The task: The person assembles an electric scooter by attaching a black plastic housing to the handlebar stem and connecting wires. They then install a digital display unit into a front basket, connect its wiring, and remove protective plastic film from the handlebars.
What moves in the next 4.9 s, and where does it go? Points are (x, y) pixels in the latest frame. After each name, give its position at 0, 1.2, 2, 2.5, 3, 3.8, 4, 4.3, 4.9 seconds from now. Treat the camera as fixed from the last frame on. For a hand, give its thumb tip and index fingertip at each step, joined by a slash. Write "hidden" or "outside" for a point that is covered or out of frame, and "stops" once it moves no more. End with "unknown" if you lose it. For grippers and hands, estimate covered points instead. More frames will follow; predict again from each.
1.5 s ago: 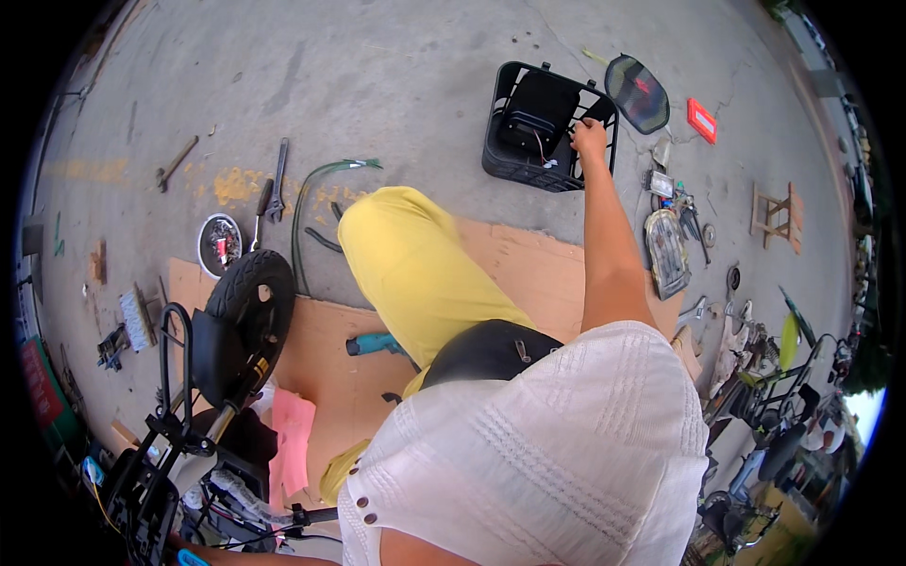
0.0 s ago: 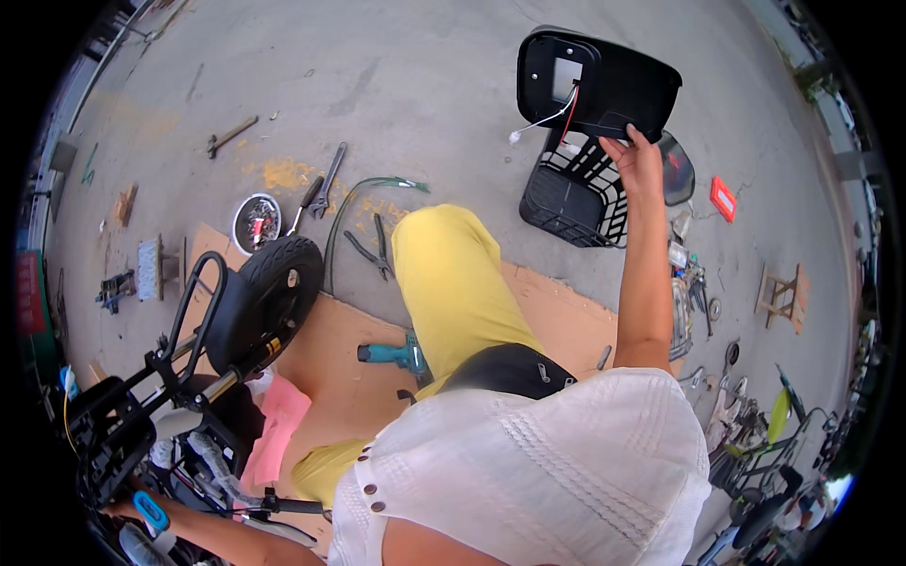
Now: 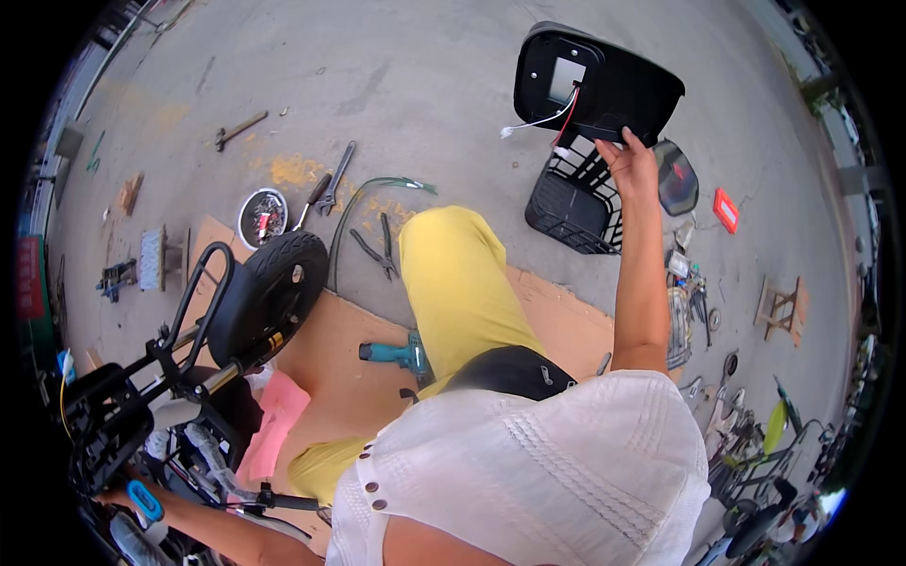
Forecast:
black headlight housing with chrome-rimmed lamp: (597, 85) (247, 305) (241, 344) (244, 331) (283, 296) (329, 319) (338, 334) (352, 336) (356, 319)
clear protective plastic film: hidden (219, 340) (222, 381) (224, 373) (283, 340) (315, 350) (317, 360) (329, 354) (325, 325)
left hand: (88, 460)/(80, 454) (92, 489)/(91, 457) (206, 421)/(197, 392) (208, 401)/(220, 348) (234, 359)/(252, 324) (254, 343)/(267, 340) (263, 342)/(279, 345) (285, 333)/(297, 333) (298, 350)/(302, 343)
right hand: (622, 131)/(615, 121) (217, 236)/(206, 239) (210, 269)/(206, 269) (191, 262)/(189, 263) (237, 257)/(223, 256) (283, 260)/(293, 267) (301, 290)/(309, 295) (318, 334)/(324, 316) (342, 311)/(338, 301)

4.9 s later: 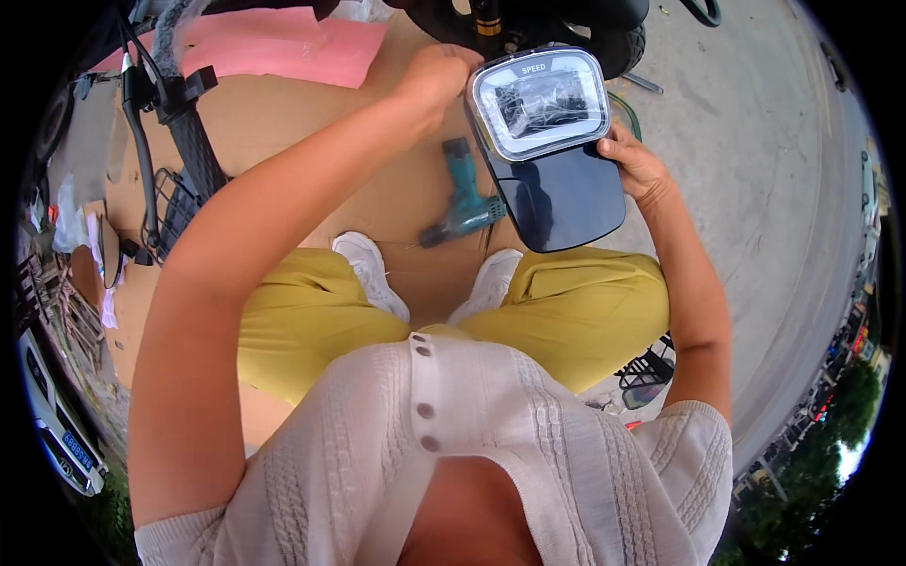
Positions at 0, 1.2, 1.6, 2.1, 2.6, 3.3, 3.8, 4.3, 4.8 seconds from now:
black headlight housing with chrome-rimmed lamp: (549, 144) (524, 114) (522, 106) (521, 97) (518, 111) (508, 122) (508, 125) (523, 119) (500, 109)
clear protective plastic film: (538, 103) (511, 68) (510, 56) (516, 41) (514, 57) (521, 66) outside (373, 107) (410, 165)
left hand: (472, 60)/(477, 64) (449, 72)/(439, 75) (442, 55)/(444, 58) (482, 66)/(464, 12) (453, 69)/(462, 61) (482, 49)/(490, 43) outside (386, 82)/(382, 73) (429, 34)/(472, 54)
right hand: (598, 141)/(569, 117) (569, 127)/(561, 91) (568, 117)/(557, 88) (566, 108)/(554, 81) (557, 115)/(543, 87) (545, 118)/(527, 96) (540, 126)/(532, 105) (570, 114)/(547, 101) (557, 115)/(531, 90)

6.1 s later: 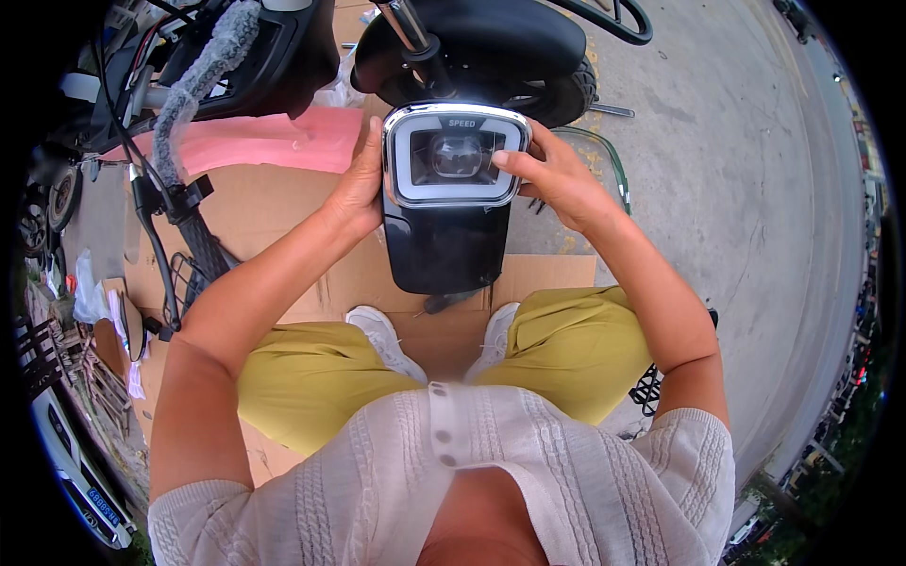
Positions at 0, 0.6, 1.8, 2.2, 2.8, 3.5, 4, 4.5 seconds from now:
black headlight housing with chrome-rimmed lamp: (452, 194) (454, 191) (350, 205) (142, 290) (120, 324) (99, 434) (112, 393) (115, 390)
left hand: (375, 111)/(426, 126) (382, 113)/(423, 129) (224, 173)/(314, 134) (92, 293)/(109, 243) (102, 459)/(84, 396) (124, 509)/(87, 451) (107, 469)/(82, 402) (101, 445)/(88, 372)
right hand: (499, 154)/(498, 123) (504, 162)/(506, 125) (397, 132)/(349, 48) unknown

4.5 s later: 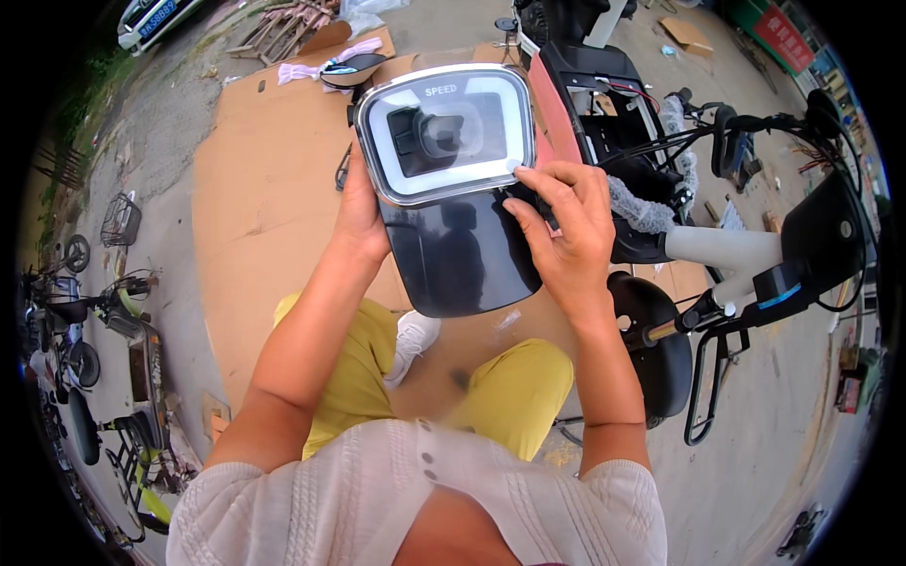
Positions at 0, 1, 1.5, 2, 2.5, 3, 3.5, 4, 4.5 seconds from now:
black headlight housing with chrome-rimmed lamp: (450, 191) (494, 212) (485, 218) (490, 225) (503, 233) (533, 281) (567, 320) (606, 360) (644, 380)
left hand: (354, 125)/(420, 116) (400, 133)/(460, 135) (398, 139)/(456, 143) (406, 142)/(461, 153) (427, 150)/(476, 161) (492, 184)/(531, 209) (543, 223)/(564, 244) (607, 269)/(619, 292) (671, 298)/(669, 325)
right hand: (518, 203)/(525, 171) (553, 237)/(573, 221) (544, 231)/(558, 220) (561, 241)/(569, 237) (592, 283)/(592, 267) (620, 292)/(650, 250) (620, 340)/(648, 298) (652, 387)/(680, 361) (675, 415)/(704, 398)

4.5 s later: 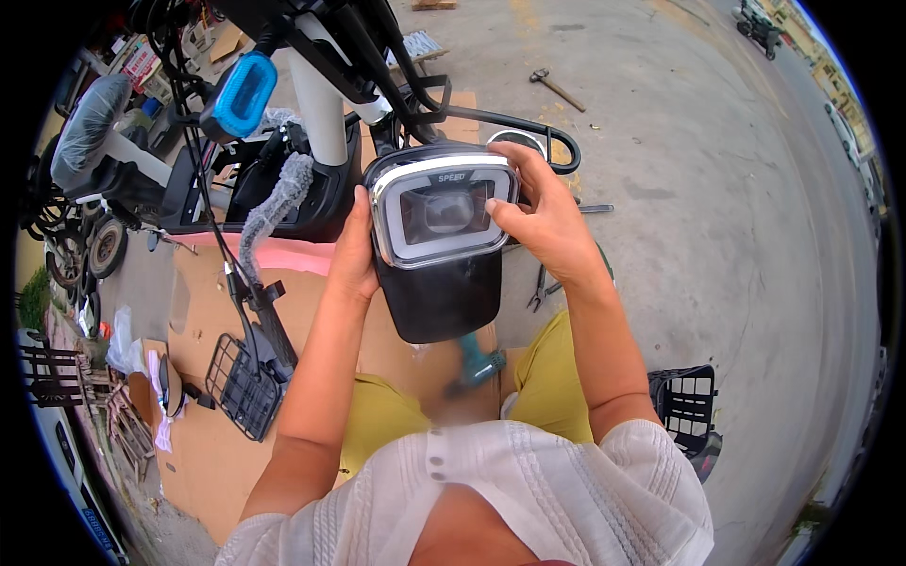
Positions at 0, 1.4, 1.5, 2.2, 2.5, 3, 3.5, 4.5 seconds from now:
black headlight housing with chrome-rimmed lamp: (442, 238) (480, 158) (480, 159) (479, 158) (484, 159) (485, 156) (591, 188) (614, 199)
left hand: (355, 187)/(401, 184) (385, 121)/(440, 105) (386, 122)/(441, 107) (390, 123)/(438, 108) (399, 121)/(441, 111) (400, 132)/(445, 119) (589, 286)/(591, 180) (479, 160)/(500, 158)
right hand: (491, 207)/(492, 153) (531, 161)/(521, 139) (531, 161)/(520, 140) (541, 149)/(515, 150) (545, 147)/(519, 151) (552, 147)/(523, 142) (515, 179)/(489, 159) (574, 176)/(511, 147)

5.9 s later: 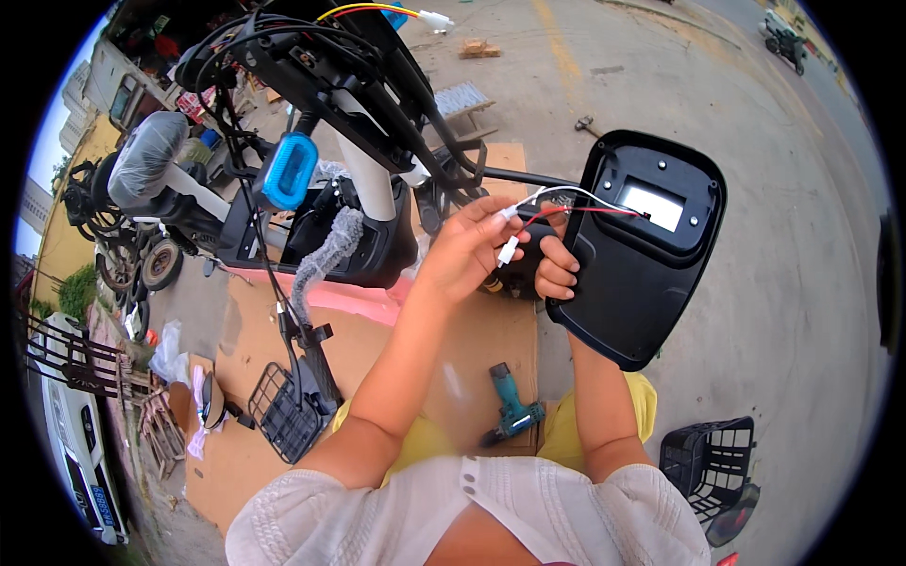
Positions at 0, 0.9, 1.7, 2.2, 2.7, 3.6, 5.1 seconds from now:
black headlight housing with chrome-rimmed lamp: (637, 243) (636, 243) (633, 239) (626, 236) (605, 235) (770, 390) (708, 457)
left hand: (499, 217)/(512, 202) (489, 214)/(504, 179) (500, 212)/(489, 167) (457, 193)/(457, 177) (469, 196)/(456, 181) (525, 220)/(532, 216) (530, 342)/(531, 344)
right hand: (600, 219)/(565, 221) (612, 218)/(550, 202) (600, 222)/(556, 213) (603, 223)/(550, 221) (580, 228)/(534, 228) (760, 389)/(749, 374) (721, 483)/(706, 483)

